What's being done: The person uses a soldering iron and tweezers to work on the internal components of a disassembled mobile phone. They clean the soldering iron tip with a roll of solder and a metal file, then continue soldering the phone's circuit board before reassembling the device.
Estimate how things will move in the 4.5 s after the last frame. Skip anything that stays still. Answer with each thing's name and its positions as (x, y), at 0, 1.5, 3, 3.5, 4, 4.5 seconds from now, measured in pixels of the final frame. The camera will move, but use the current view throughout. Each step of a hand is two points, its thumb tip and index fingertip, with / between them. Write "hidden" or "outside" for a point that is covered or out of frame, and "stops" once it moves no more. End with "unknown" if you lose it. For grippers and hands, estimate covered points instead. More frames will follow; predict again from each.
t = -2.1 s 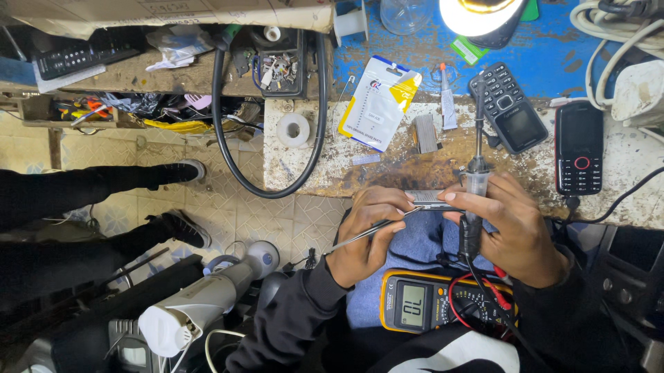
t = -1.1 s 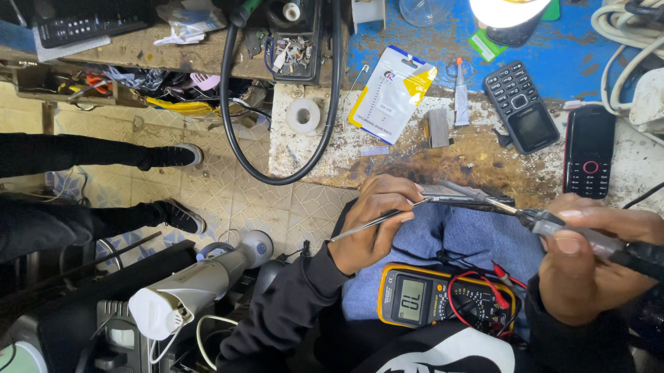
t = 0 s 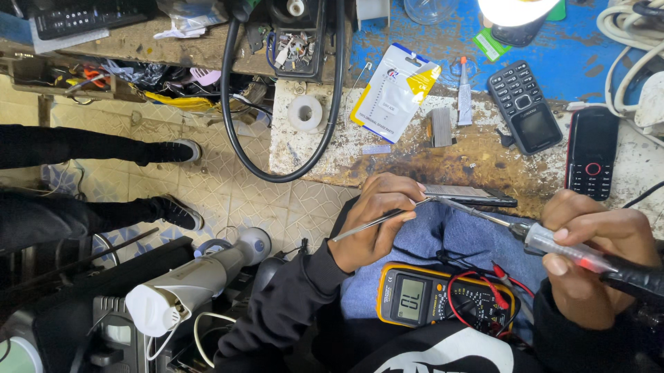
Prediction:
right hand: (548, 254)/(567, 240) (548, 256)/(567, 240) (544, 256)/(558, 244) stops

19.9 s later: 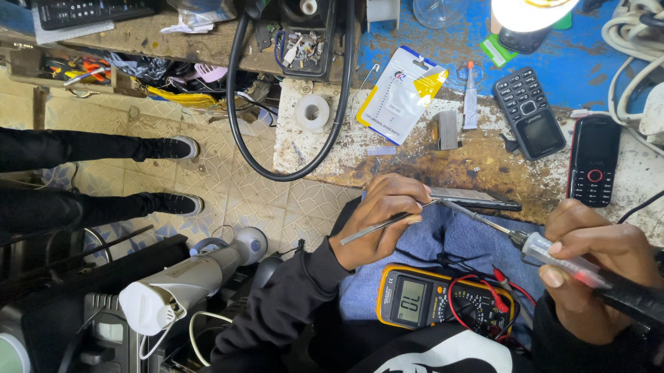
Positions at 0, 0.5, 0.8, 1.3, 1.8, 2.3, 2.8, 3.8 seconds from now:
soldering iron: (552, 254) (527, 207) (500, 200) (527, 205) (549, 234) (552, 253) (526, 280) (639, 254)
metal tweezers: (383, 222) (380, 223) (375, 215) (357, 166) (381, 146) (383, 154) stops
black Tecno smartphone: (469, 199) (460, 200) (450, 200) (448, 200) (458, 217) (466, 213) (458, 215) (514, 289)
left hand: (412, 216)/(418, 213) (414, 216)/(419, 212) (405, 213)/(411, 205) (362, 168)/(363, 178) (383, 167)/(370, 164) (458, 263)/(424, 193) (473, 275)/(445, 193) (484, 352)/(509, 257)
right hand: (549, 267)/(563, 251) (505, 223)/(508, 197) (479, 209)/(477, 190) (501, 207)/(512, 197) (519, 232)/(532, 225) (533, 255)/(531, 253) (485, 313)/(510, 283) (555, 284)/(638, 275)

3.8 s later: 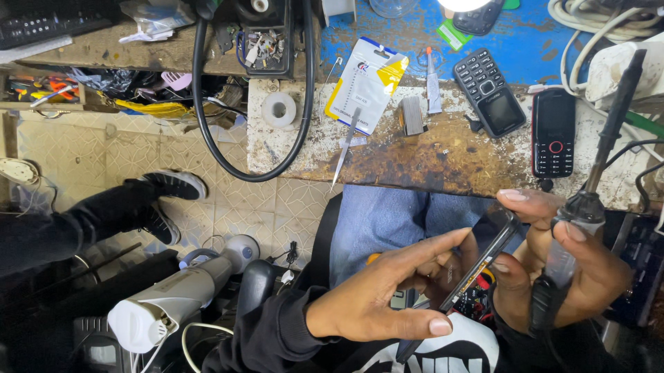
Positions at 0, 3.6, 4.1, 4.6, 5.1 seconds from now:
black Tecno smartphone: (472, 264) (369, 202) (436, 224) (498, 219) (528, 206)
left hand: (445, 327)/(469, 234) (403, 234)/(333, 167) (432, 279)/(403, 208) (442, 255)/(448, 228) (450, 291)/(457, 262)
right hand: (511, 255)/(578, 237) (482, 304)/(463, 242) (466, 231)/(464, 216) (539, 226)/(498, 197) (563, 222)/(550, 199)

